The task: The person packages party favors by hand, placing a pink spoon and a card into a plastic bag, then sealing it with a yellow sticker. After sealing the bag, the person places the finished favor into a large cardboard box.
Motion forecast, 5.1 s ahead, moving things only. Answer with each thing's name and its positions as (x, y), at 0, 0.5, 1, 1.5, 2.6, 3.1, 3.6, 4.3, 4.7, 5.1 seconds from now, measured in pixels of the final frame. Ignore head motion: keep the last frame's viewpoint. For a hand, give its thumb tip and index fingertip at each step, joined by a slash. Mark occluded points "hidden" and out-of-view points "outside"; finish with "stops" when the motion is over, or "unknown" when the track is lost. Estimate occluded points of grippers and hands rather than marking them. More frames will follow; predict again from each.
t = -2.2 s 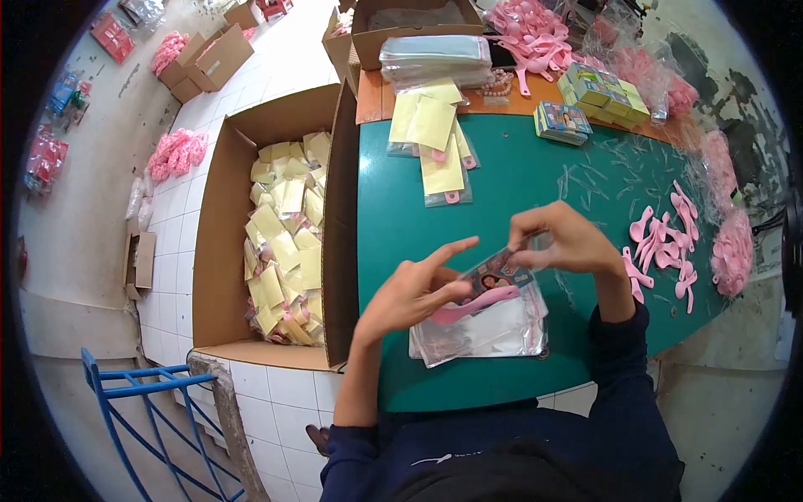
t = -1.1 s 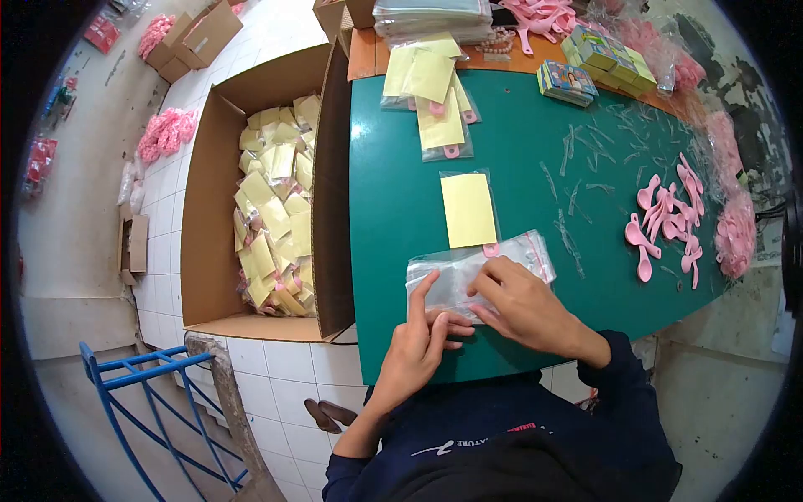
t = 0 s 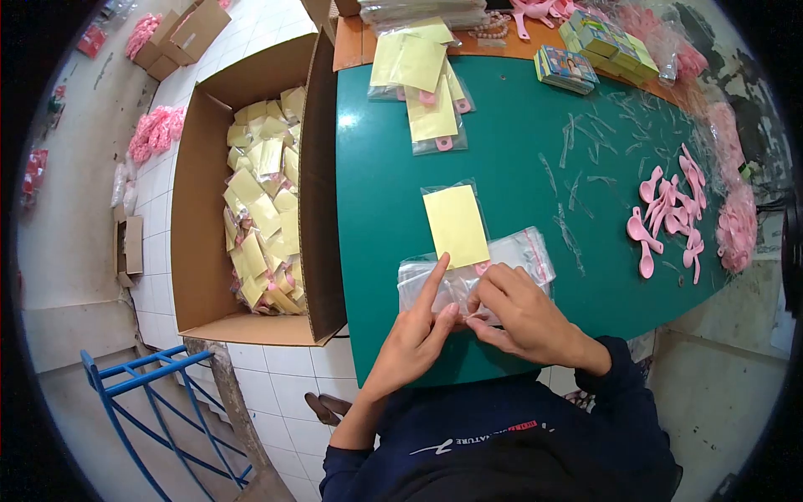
clear plastic bag: (459, 243) (460, 246) (460, 252) (456, 246) (468, 273) (466, 272) (468, 248) (477, 70) stops
picture card with yellow back: (455, 226) (457, 227) (454, 227) (452, 229) (465, 267) (463, 268) (466, 243) (474, 66) stops
pink plastic spoon: (482, 266) (487, 266) (480, 270) (476, 273) (498, 309) (493, 311) (501, 285) (504, 92) stops
pink plastic spoon: hidden hidden hidden hidden (649, 229) (649, 229) (649, 229) (656, 223) (562, 241) (552, 242)
left hand: (455, 307)/(441, 255) (458, 312)/(438, 254) (451, 292)/(428, 242) (443, 299)/(458, 290) (465, 332)/(458, 322) (458, 318)/(445, 305) (462, 293)/(454, 244) (497, 264)/(502, 244) (486, 249)/(483, 239) (465, 240)/(457, 218)
right hand: (475, 325)/(476, 308) (476, 329)/(479, 318) (499, 341)/(501, 330) (646, 205)/(655, 178) (508, 308)/(508, 305) (506, 299)/(508, 286) (528, 270)/(522, 238) (655, 232)/(661, 220) (575, 262)/(565, 231) (578, 252)/(563, 233)

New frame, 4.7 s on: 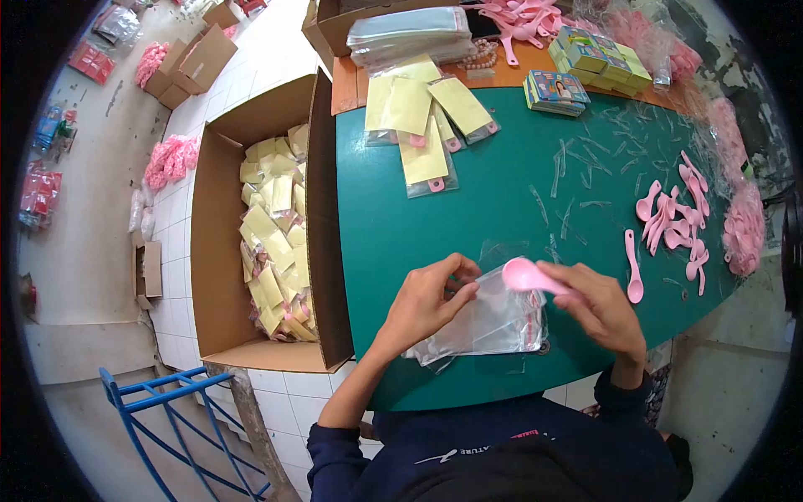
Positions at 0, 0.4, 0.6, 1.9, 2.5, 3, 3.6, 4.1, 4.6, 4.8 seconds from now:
clear plastic bag: (477, 307) (469, 311) (472, 312) (472, 301) (460, 287) (445, 283) stops
pink plastic spoon: (540, 280) (532, 279) (542, 275) (466, 305) (447, 306) (434, 303) stops
picture card with yellow back: hidden hidden (556, 86) (556, 86) (562, 88) (525, 238) (505, 249) (503, 248) (504, 245) (505, 253)
left hand: (474, 286)/(472, 277) (450, 282)/(442, 262) (466, 287)/(457, 258) (440, 305)/(476, 300) (459, 257)/(484, 256) (455, 240)/(479, 241) (454, 245)/(473, 259) (446, 246)/(468, 250) (451, 245)/(471, 256) (453, 249)/(467, 252)
right hand: (557, 297)/(546, 268) (562, 285)/(546, 268) (581, 250)/(576, 234) (573, 82)/(585, 89) (584, 81)/(593, 74) (555, 190)/(561, 175) (538, 213)/(551, 196) (543, 215)/(550, 204) (543, 209)/(547, 200) (548, 218)/(550, 206)

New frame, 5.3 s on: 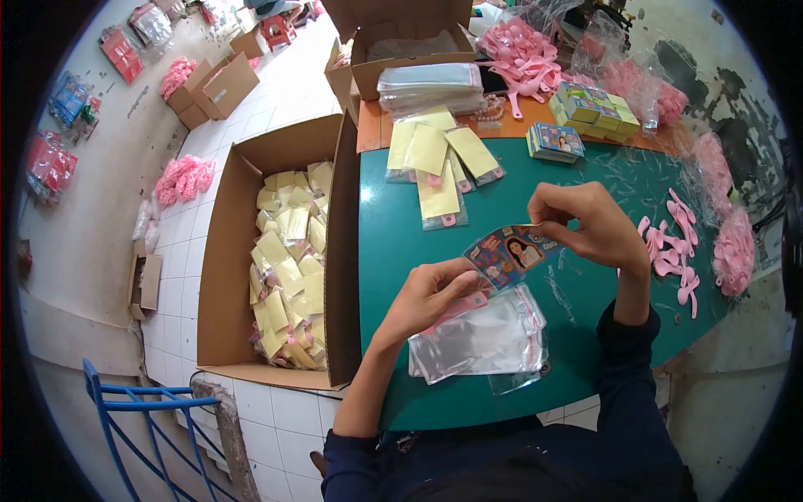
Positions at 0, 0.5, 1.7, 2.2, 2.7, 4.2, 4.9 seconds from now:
clear plastic bag: (462, 299) (476, 281) (474, 308) (491, 321) (472, 314) (464, 322) (465, 321)
pink plastic spoon: (459, 306) (463, 301) (464, 324) (488, 335) (482, 336) (487, 343) (489, 342)
picture card with yellow back: (511, 254) (490, 270) (487, 291) (497, 312) (471, 298) (462, 310) (463, 309)
left hand: (474, 275)/(480, 278) (473, 283)/(476, 247) (493, 295)/(463, 222) (450, 354)/(454, 278) (455, 371)/(436, 329) (465, 372)/(454, 327) (467, 374)/(458, 328)
right hand: (539, 233)/(543, 220) (511, 260)/(521, 240) (492, 295)/(487, 276) (531, 315)/(527, 309) (500, 397)/(499, 370) (488, 397)/(481, 384) (483, 396)/(483, 384)

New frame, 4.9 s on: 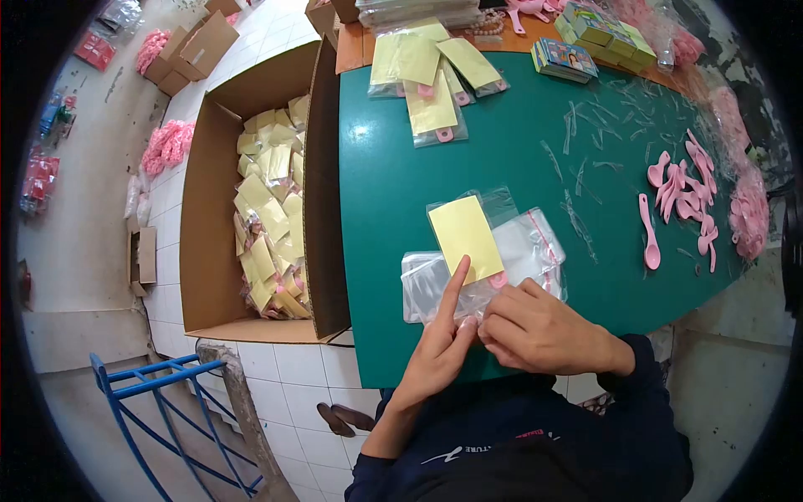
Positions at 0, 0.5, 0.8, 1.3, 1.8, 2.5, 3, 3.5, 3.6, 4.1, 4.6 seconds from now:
clear plastic bag: (469, 254) (472, 257) (469, 256) (470, 277) (482, 274) (485, 274) (475, 201) (460, 115) (460, 115) (467, 96) (455, 66)
pink plastic spoon: (498, 280) (497, 279) (494, 278) (495, 304) (505, 313) (507, 315) (507, 251) (479, 149) (479, 149) (467, 126) hidden
picture card with yellow back: (465, 240) (467, 238) (464, 237) (466, 259) (481, 265) (485, 267) (474, 195) (458, 110) (458, 110) (467, 92) (455, 65)
clear plastic bag: hidden hidden hidden hidden hidden hidden hidden (471, 177) (466, 179) (454, 147) (521, 84)
pink plastic spoon: (649, 233) (649, 233) (649, 233) (649, 233) (649, 233) (649, 233) (649, 233) (644, 218) (645, 211) (503, 87) (583, 53)
left hand: (473, 320)/(461, 262) (470, 318)/(464, 265) (471, 320)/(480, 277) (458, 347)/(473, 337) (480, 335)/(471, 319) (474, 320)/(464, 308) (477, 254)/(451, 197) (452, 158)/(429, 123) (455, 157)/(432, 120) (444, 107)/(443, 94) (503, 79)/(507, 70)
right hand: (494, 348)/(493, 334) (562, 305)/(562, 291) (690, 134)/(686, 131) (514, 324)/(511, 302) (522, 330)/(526, 316) (525, 302)/(530, 297) (549, 254)/(549, 206) (644, 226)/(649, 213) (649, 217)/(652, 206) (493, 99)/(504, 100) (566, 80)/(563, 89)

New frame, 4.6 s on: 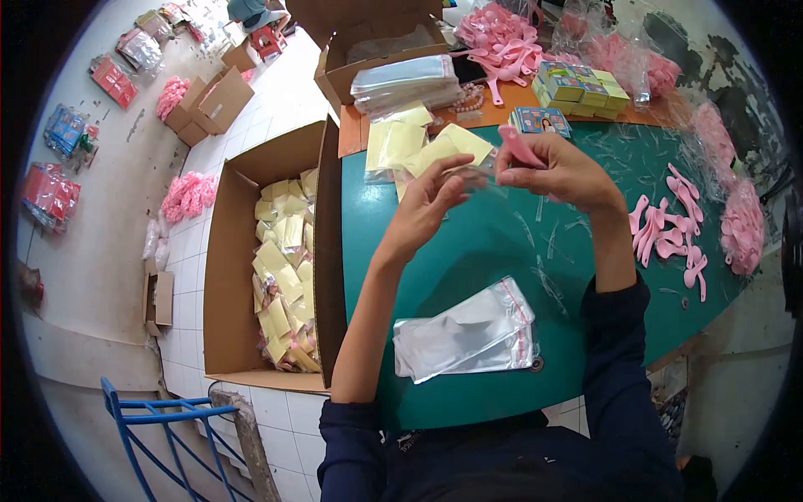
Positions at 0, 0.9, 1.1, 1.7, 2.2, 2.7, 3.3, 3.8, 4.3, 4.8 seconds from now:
clear plastic bag: (474, 179) (459, 236) (464, 248) (456, 251) (455, 232) (426, 222) (430, 282) (454, 280) (443, 297) (459, 327)
pink plastic spoon: (519, 147) (497, 145) (500, 147) (486, 158) (467, 181) (423, 229) (416, 279) (452, 292) (438, 309) (457, 341)
picture card with yellow back: (540, 119) hidden hidden hidden hidden hidden (513, 133) (533, 204) (511, 261) (483, 305)
left hand: (462, 175)/(469, 162) (461, 189)/(463, 196) (474, 192)/(473, 199) (472, 203)/(473, 204) (435, 171)/(459, 174) (414, 160)/(448, 164) (416, 166)/(444, 186) (465, 281)/(455, 272) (457, 271)/(467, 269) (484, 313)/(485, 275)
right hand: (504, 176)/(506, 181) (505, 144)/(498, 135) (508, 128)/(496, 124) (510, 129)/(485, 122) (476, 156)/(466, 128) (486, 120)/(475, 126) (540, 130)/(538, 123) (563, 200)/(558, 187) (547, 245)/(540, 235) (500, 315)/(498, 299)

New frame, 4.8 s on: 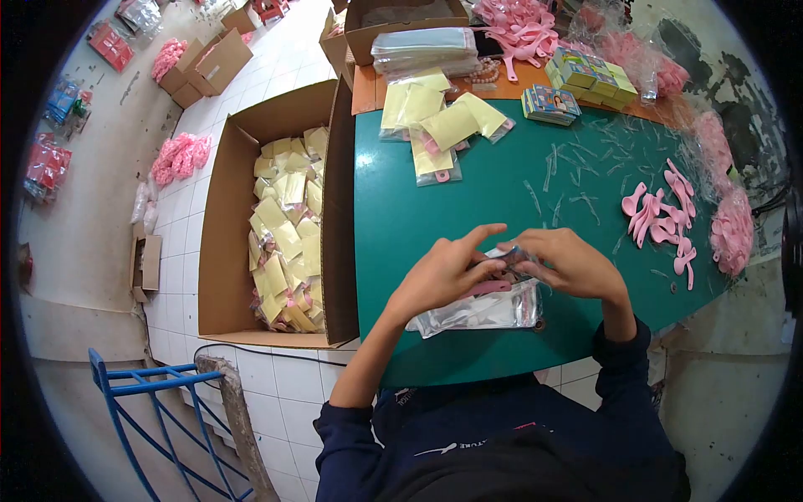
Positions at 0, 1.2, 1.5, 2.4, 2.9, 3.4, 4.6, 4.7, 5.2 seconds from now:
clear plastic bag: (487, 274) (472, 305) (467, 297) (467, 307) (468, 302) (458, 305) (459, 303) (459, 303) (434, 119)
pink plastic spoon: (484, 287) hidden hidden (478, 329) (480, 326) (474, 328) (479, 336) (479, 337) (444, 142)
picture card with yellow back: (504, 257) (472, 283) (468, 276) (467, 290) (468, 284) (457, 288) (458, 299) (458, 299) (433, 115)
left hand: (503, 266)/(503, 231) (457, 341)/(434, 296) (448, 357)/(431, 316) (450, 349)/(441, 314) (448, 352)/(463, 336) (439, 366)/(453, 345) (445, 349)/(437, 336) (446, 349)/(439, 330) (457, 219)/(445, 192)
right hand: (516, 269)/(515, 255) (487, 340)/(483, 312) (475, 340)/(474, 322) (477, 396)/(475, 385) (612, 247)/(615, 219) (476, 344)/(478, 331) (487, 332)/(489, 320) (486, 332)/(485, 312) (586, 214)/(586, 179)

